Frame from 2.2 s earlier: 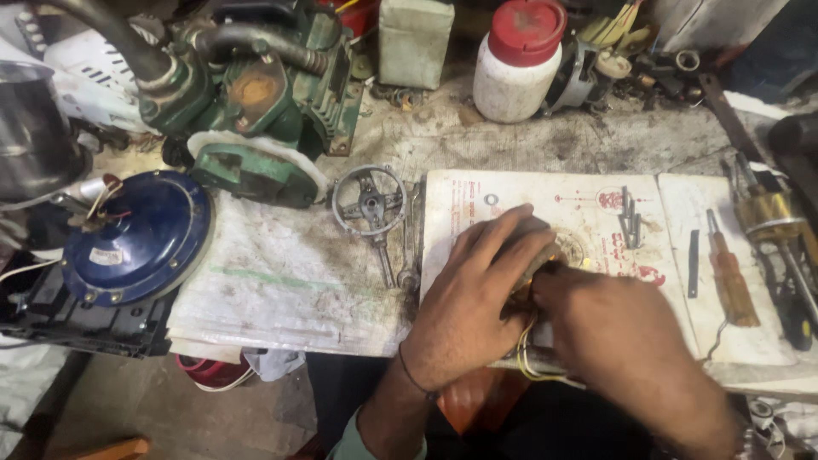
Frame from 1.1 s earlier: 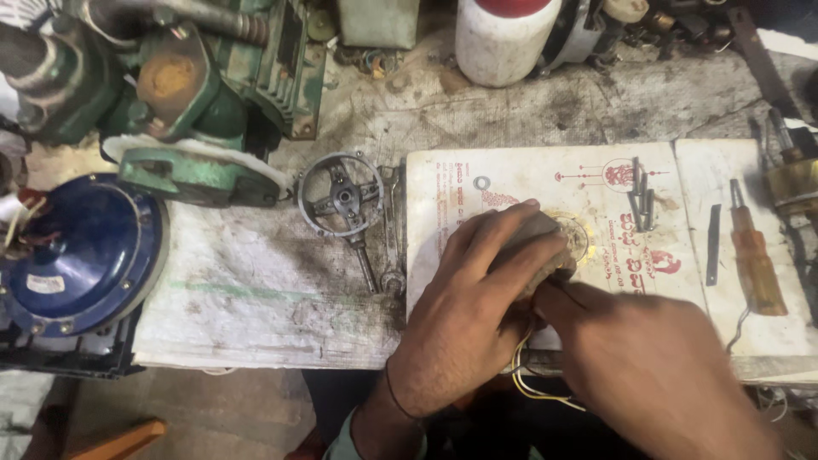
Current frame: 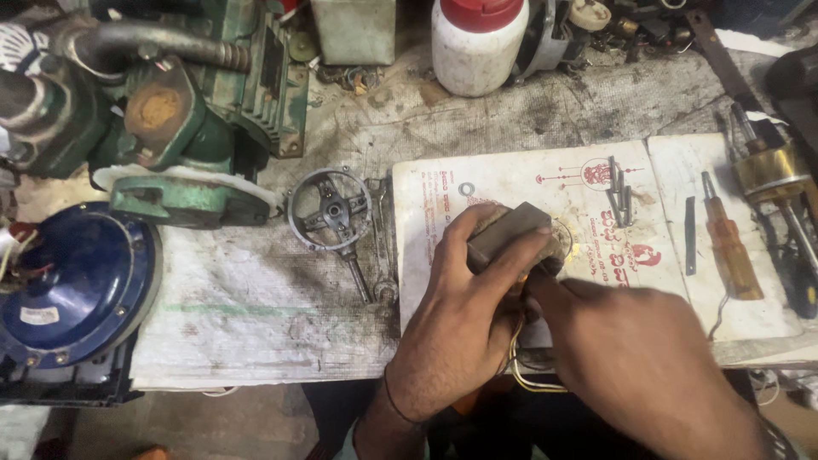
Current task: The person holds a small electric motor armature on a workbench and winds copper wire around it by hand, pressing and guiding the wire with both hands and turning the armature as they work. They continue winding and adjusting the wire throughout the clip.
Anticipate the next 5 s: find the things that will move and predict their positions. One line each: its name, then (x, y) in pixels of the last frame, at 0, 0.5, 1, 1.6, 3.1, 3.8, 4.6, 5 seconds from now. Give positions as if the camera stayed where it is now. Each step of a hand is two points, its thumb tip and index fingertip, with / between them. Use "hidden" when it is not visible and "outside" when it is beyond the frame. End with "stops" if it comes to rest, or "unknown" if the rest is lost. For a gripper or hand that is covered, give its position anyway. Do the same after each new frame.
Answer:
left hand: (508, 320)/(544, 235) (507, 328)/(545, 248) (518, 316)/(541, 232) (513, 329)/(541, 244) (531, 335)/(561, 238) (541, 330)/(557, 233) (544, 310)/(556, 228) (528, 314)/(549, 227)
right hand: (559, 325)/(551, 300) (556, 332)/(545, 302) (577, 330)/(547, 281) (593, 343)/(546, 282) (607, 331)/(581, 295) (593, 336)/(566, 291) (592, 332)/(566, 289) (585, 317)/(558, 286)

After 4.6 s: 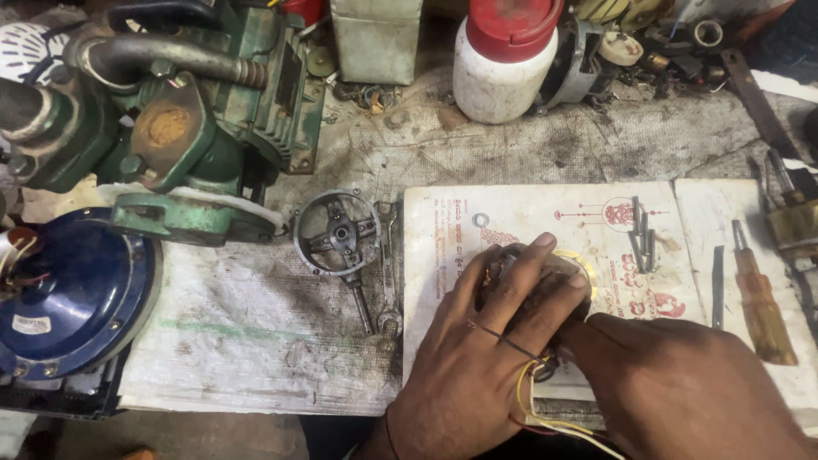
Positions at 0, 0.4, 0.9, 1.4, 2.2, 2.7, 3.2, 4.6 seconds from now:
small motor core with copper windings and lead wires: (532, 296) (530, 293) (529, 291) (531, 291) (536, 296) (520, 303) (517, 303) (513, 309)
left hand: (560, 366)/(580, 281) (542, 367)/(572, 277) (551, 364)/(567, 280) (528, 352)/(572, 277) (557, 388)/(589, 310) (529, 392)/(567, 303) (525, 403)/(568, 303) (519, 394)/(550, 294)
right hand: (607, 384)/(580, 333) (599, 366)/(571, 329) (577, 356)/(570, 336) (577, 353)/(572, 334) (607, 370)/(590, 336) (582, 377)/(559, 346) (570, 368)/(546, 330) (569, 389)/(546, 344)

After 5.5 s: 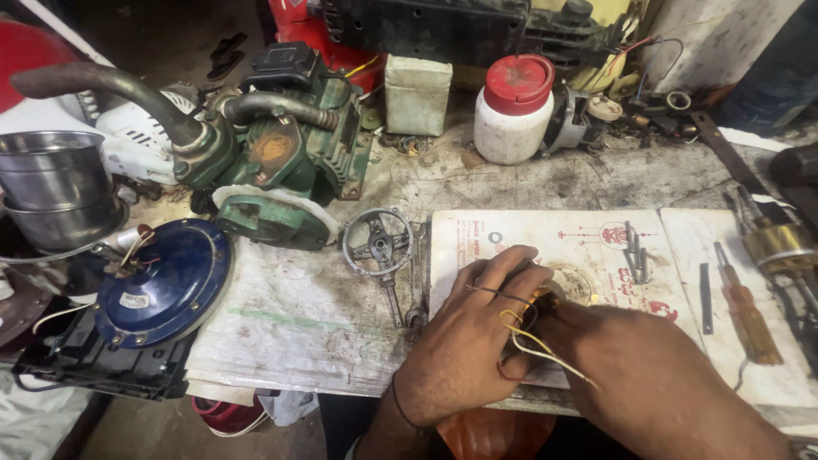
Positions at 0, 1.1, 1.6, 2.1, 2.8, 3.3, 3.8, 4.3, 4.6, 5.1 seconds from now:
left hand: (522, 360)/(545, 270) (521, 360)/(548, 271) (518, 359)/(549, 272) (519, 360)/(550, 274) (518, 362)/(546, 271) (522, 365)/(547, 272) (516, 358)/(549, 271) (520, 361)/(551, 270) (531, 366)/(551, 269) (504, 358)/(523, 343)
right hand: (578, 367)/(545, 335) (574, 365)/(553, 340) (568, 366)/(550, 346) (571, 363)/(545, 337) (575, 368)/(540, 334) (565, 368)/(542, 343) (564, 370)/(537, 338) (567, 366)/(542, 338) (550, 357)/(535, 332) (562, 354)/(545, 330)

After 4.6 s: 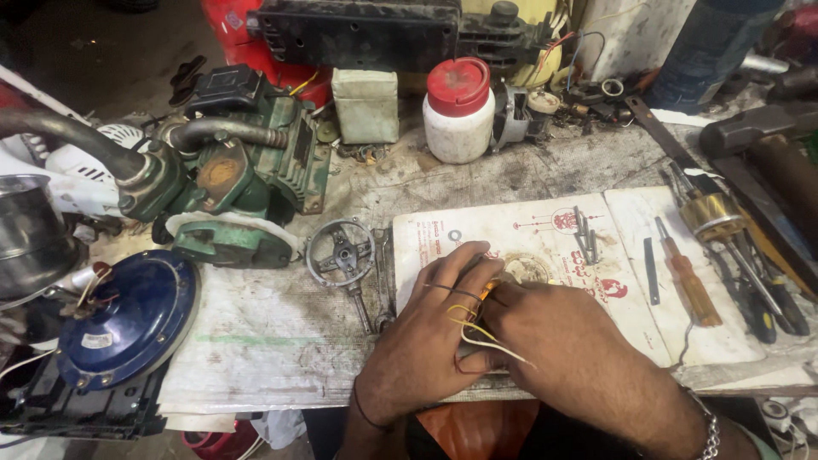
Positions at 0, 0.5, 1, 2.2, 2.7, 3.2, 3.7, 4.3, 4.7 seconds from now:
left hand: (490, 356)/(496, 261) (461, 351)/(476, 335) (441, 330)/(433, 337) (430, 294)/(429, 280) (454, 346)/(440, 277) (438, 334)/(429, 303) (412, 318)/(432, 289) (416, 294)/(431, 271) (423, 292)/(434, 267)
right hand: (510, 345)/(496, 323) (521, 341)/(504, 319) (523, 338)/(500, 316) (525, 340)/(505, 320) (525, 342)/(510, 322) (524, 340)/(505, 320) (525, 342)/(508, 321) stops

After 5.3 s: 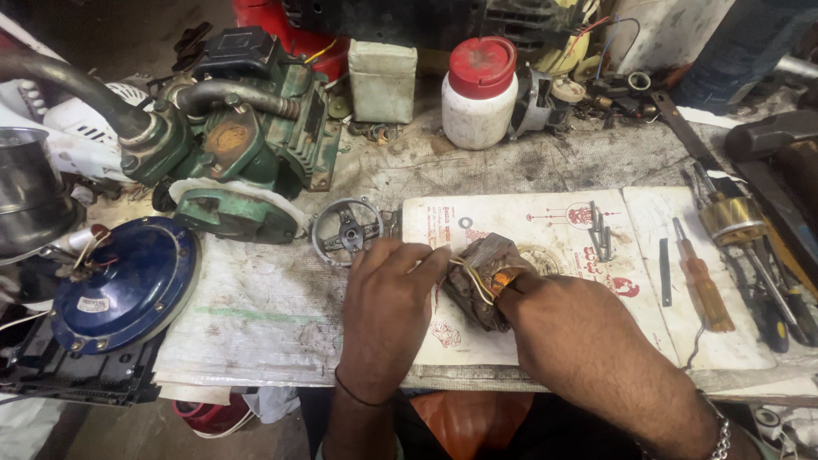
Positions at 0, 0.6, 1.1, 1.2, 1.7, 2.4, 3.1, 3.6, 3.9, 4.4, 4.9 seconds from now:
left hand: (438, 276)/(446, 254) (437, 298)/(459, 247) (437, 309)/(464, 258) (429, 303)/(467, 256) (429, 280)/(458, 261) (453, 311)/(472, 238) (516, 343)/(467, 232) (511, 334)/(465, 229) stops

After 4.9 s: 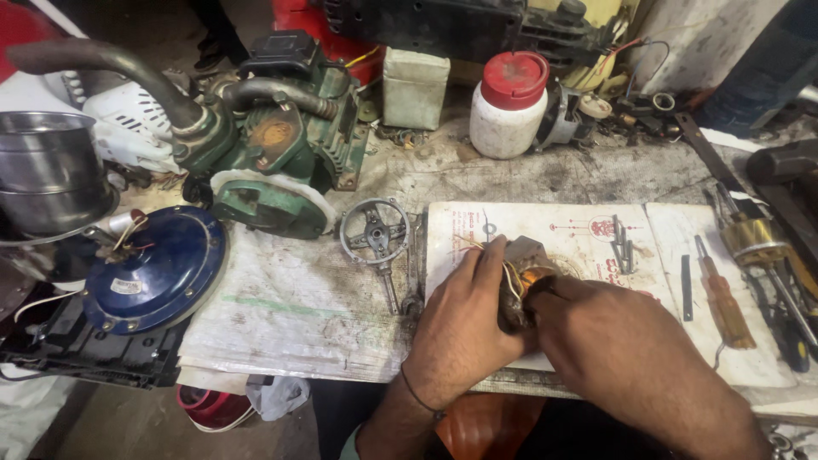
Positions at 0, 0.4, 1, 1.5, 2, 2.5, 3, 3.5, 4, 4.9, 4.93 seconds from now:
left hand: (532, 337)/(495, 235) (538, 338)/(492, 236) (541, 339)/(489, 236) (539, 338)/(493, 238) (542, 337)/(491, 237) (542, 332)/(509, 243) (547, 327)/(496, 241) (545, 325)/(500, 255) (538, 340)/(498, 234) (541, 337)/(494, 226) (542, 336)/(494, 225)
right hand: (549, 337)/(555, 325) (553, 334)/(552, 321) (563, 338)/(554, 325) (567, 335)/(556, 320) (563, 334)/(555, 320) (552, 338)/(542, 323) (569, 330)/(562, 321) (559, 336)/(552, 321) (561, 335)/(555, 322) stops

